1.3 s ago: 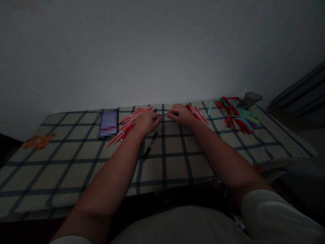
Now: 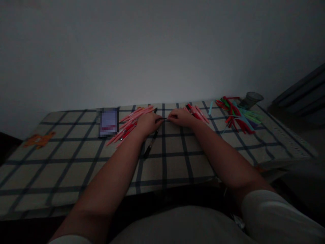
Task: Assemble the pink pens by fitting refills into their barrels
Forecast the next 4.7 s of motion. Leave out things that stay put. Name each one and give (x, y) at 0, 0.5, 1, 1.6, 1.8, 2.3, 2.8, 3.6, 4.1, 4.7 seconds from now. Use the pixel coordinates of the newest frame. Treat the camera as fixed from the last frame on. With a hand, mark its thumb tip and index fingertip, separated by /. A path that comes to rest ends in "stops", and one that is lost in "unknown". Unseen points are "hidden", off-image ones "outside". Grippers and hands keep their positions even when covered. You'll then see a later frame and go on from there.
pink pen barrel with black grip: (158, 121) (157, 117) (151, 113) (151, 111) (152, 112) (152, 111) (153, 113) (154, 113) (153, 113) (156, 115)
thin black pen refill: (164, 119) (165, 115) (167, 111) (170, 117) (170, 118) (170, 118) (170, 118) (170, 118) (170, 118) (167, 118)
left hand: (163, 121)/(162, 121) (160, 118)/(161, 118) (154, 112)/(155, 111) (154, 111)/(154, 109) (154, 112)/(155, 108) (154, 111)/(157, 107) (157, 113)/(159, 109) (155, 113)/(158, 110) (156, 113)/(158, 110) (159, 115)/(161, 114)
right hand: (168, 119)/(168, 121) (169, 116)/(170, 118) (174, 113)/(175, 115) (173, 119)/(175, 122) (172, 120)/(175, 121) (174, 119)/(174, 119) (174, 119)/(174, 119) (174, 118)/(174, 119) (174, 118)/(174, 119) (172, 119)/(171, 120)

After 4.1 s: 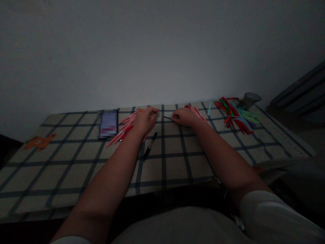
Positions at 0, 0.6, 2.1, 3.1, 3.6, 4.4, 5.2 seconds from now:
pink pen barrel with black grip: (153, 115) (155, 116) (153, 115) (151, 127) (151, 130) (152, 136) (152, 136)

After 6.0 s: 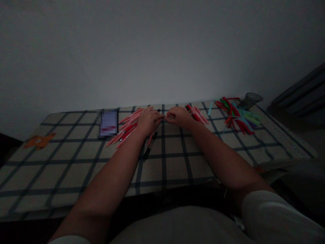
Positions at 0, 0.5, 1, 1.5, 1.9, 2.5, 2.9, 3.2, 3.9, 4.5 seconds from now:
thin black pen refill: (164, 118) (164, 116) (164, 116) (164, 115) (162, 113) (160, 113) stops
left hand: (162, 119)/(164, 118) (160, 117)/(163, 116) (162, 119)/(164, 116) (162, 118)/(165, 113) (160, 115)/(161, 113) stops
right hand: (165, 119)/(167, 119) (167, 117)/(168, 118) (166, 116)/(167, 117) (166, 116)/(167, 115) (170, 109)/(171, 109) (171, 117)/(171, 115) (173, 117)/(172, 116) (173, 117)/(173, 115) (174, 116)/(173, 113) (173, 117)/(173, 118)

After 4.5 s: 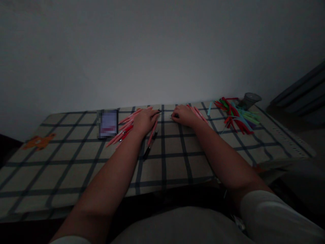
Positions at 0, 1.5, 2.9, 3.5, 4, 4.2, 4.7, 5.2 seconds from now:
thin black pen refill: (158, 113) (164, 117) (164, 112) (175, 102) (179, 100) (172, 110) (171, 115) (172, 116)
pink pen barrel: (154, 115) (158, 119) (159, 116) (158, 113) (157, 110) (157, 109) (159, 113) (159, 113)
left hand: (158, 115)/(159, 112) (160, 119)/(162, 117) (162, 116)/(164, 114) (160, 114)/(162, 111) (158, 112)/(162, 107) (159, 112)/(161, 104) (160, 114)/(163, 110) (161, 115)/(164, 111)
right hand: (173, 117)/(173, 119) (171, 118)/(169, 120) (165, 112)/(165, 111) (173, 100)/(174, 103) (177, 102)/(174, 104) (173, 112)/(173, 114) (175, 117)/(172, 115) (175, 117)/(172, 116)

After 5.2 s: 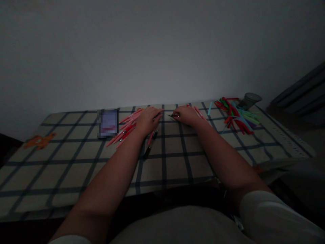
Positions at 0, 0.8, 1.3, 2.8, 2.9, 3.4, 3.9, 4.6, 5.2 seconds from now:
pink pen barrel: (159, 113) (161, 116) (164, 119) (165, 120) stops
left hand: (161, 115)/(164, 111) (163, 118)/(166, 113) (164, 121)/(167, 118) (164, 122)/(167, 118) (164, 122)/(167, 120) (165, 124)/(168, 122) (165, 123)/(167, 121) (164, 124)/(166, 122) (165, 126)/(167, 124)
right hand: (175, 117)/(172, 116) (173, 118)/(173, 120) (169, 119)/(171, 121) (168, 121)/(168, 121) stops

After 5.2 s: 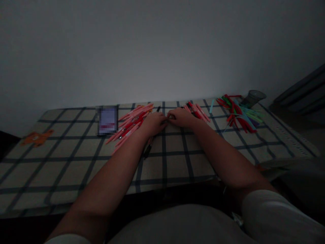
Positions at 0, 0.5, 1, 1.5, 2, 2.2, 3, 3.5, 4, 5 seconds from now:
pink pen barrel: (167, 119) (166, 119) (166, 119) (167, 119) (167, 118) (167, 118) (167, 119) (166, 119) (165, 118) (157, 111)
left hand: (166, 124)/(167, 121) (166, 123)/(167, 121) (166, 123)/(167, 121) (166, 123)/(167, 120) (166, 123)/(167, 120) (166, 123)/(167, 120) (166, 124)/(168, 120) (165, 123)/(167, 120) (163, 121)/(167, 118) (160, 111)/(162, 106)
right hand: (169, 120)/(168, 119) (168, 120)/(167, 119) (168, 120)/(168, 119) (169, 120)/(168, 118) (169, 120)/(168, 118) (169, 120)/(167, 119) (168, 120)/(167, 118) (169, 120)/(166, 119) (169, 119)/(167, 119) (183, 104)/(179, 103)

